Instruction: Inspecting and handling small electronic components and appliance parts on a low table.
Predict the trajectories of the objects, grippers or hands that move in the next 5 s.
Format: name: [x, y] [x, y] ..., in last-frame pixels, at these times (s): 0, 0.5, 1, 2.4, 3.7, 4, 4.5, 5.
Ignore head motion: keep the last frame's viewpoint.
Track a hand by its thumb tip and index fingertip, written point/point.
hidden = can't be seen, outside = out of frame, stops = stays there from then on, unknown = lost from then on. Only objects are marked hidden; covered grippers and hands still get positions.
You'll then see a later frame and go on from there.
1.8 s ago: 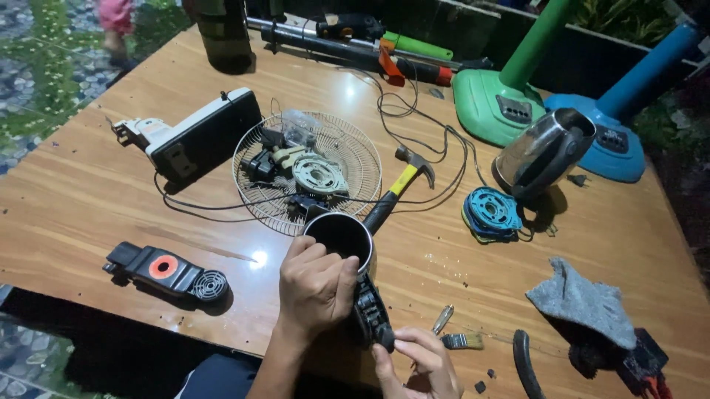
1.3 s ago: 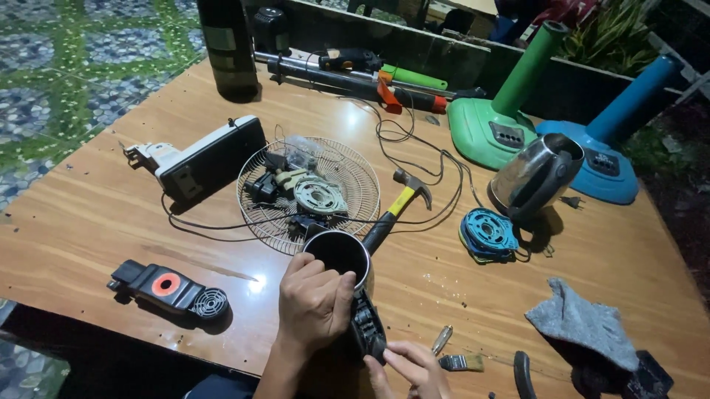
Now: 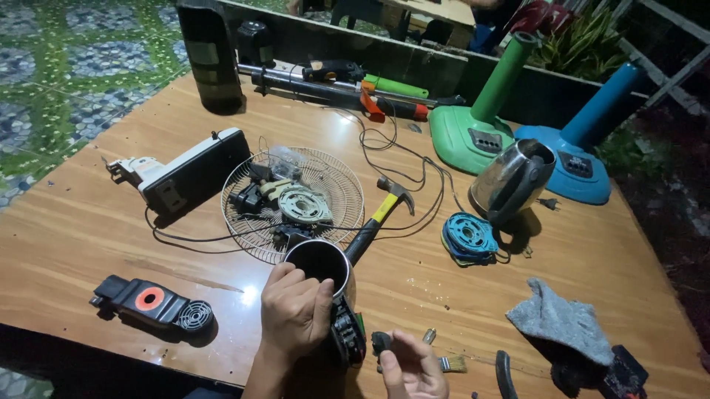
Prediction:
small black plastic switch cover: [382, 342] [386, 350] [384, 350] [349, 320] [351, 323] [347, 325] [350, 322] [354, 331]
right hand: [388, 358]/[398, 337] [396, 364]/[396, 342] [394, 366]/[394, 346] [349, 350]/[353, 332] [354, 355]/[354, 344] [353, 353]/[356, 345] [349, 343]/[358, 330] [346, 346]/[359, 330]

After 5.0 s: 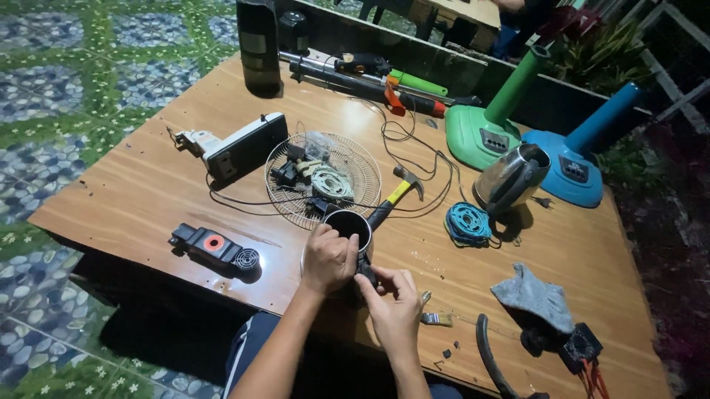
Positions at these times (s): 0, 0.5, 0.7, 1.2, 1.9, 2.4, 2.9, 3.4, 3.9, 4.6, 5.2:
right hand: [360, 282]/[370, 273] [367, 302]/[376, 277] [368, 293]/[373, 264] [370, 289]/[365, 264] [371, 281]/[369, 265] [372, 280]/[368, 259] [369, 283]/[367, 271] [366, 277]/[367, 265] [368, 278]/[368, 267] [368, 273]/[369, 264] [363, 289]/[366, 262]

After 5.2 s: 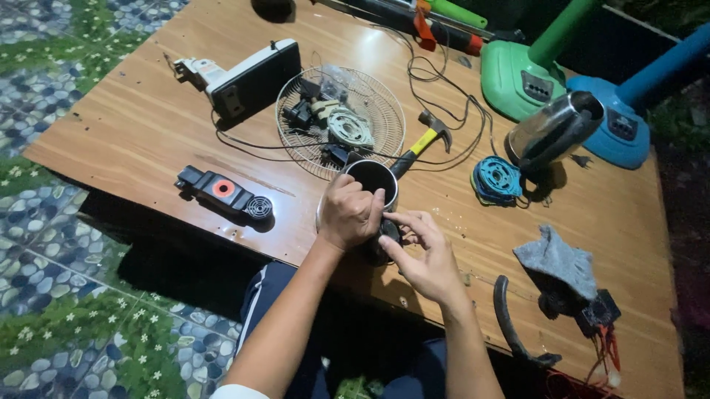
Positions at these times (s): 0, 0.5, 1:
small black plastic switch cover: [389, 231] [412, 237] [425, 279]
right hand: [381, 244]/[386, 216] [405, 241]/[408, 225] [439, 282]/[433, 262]

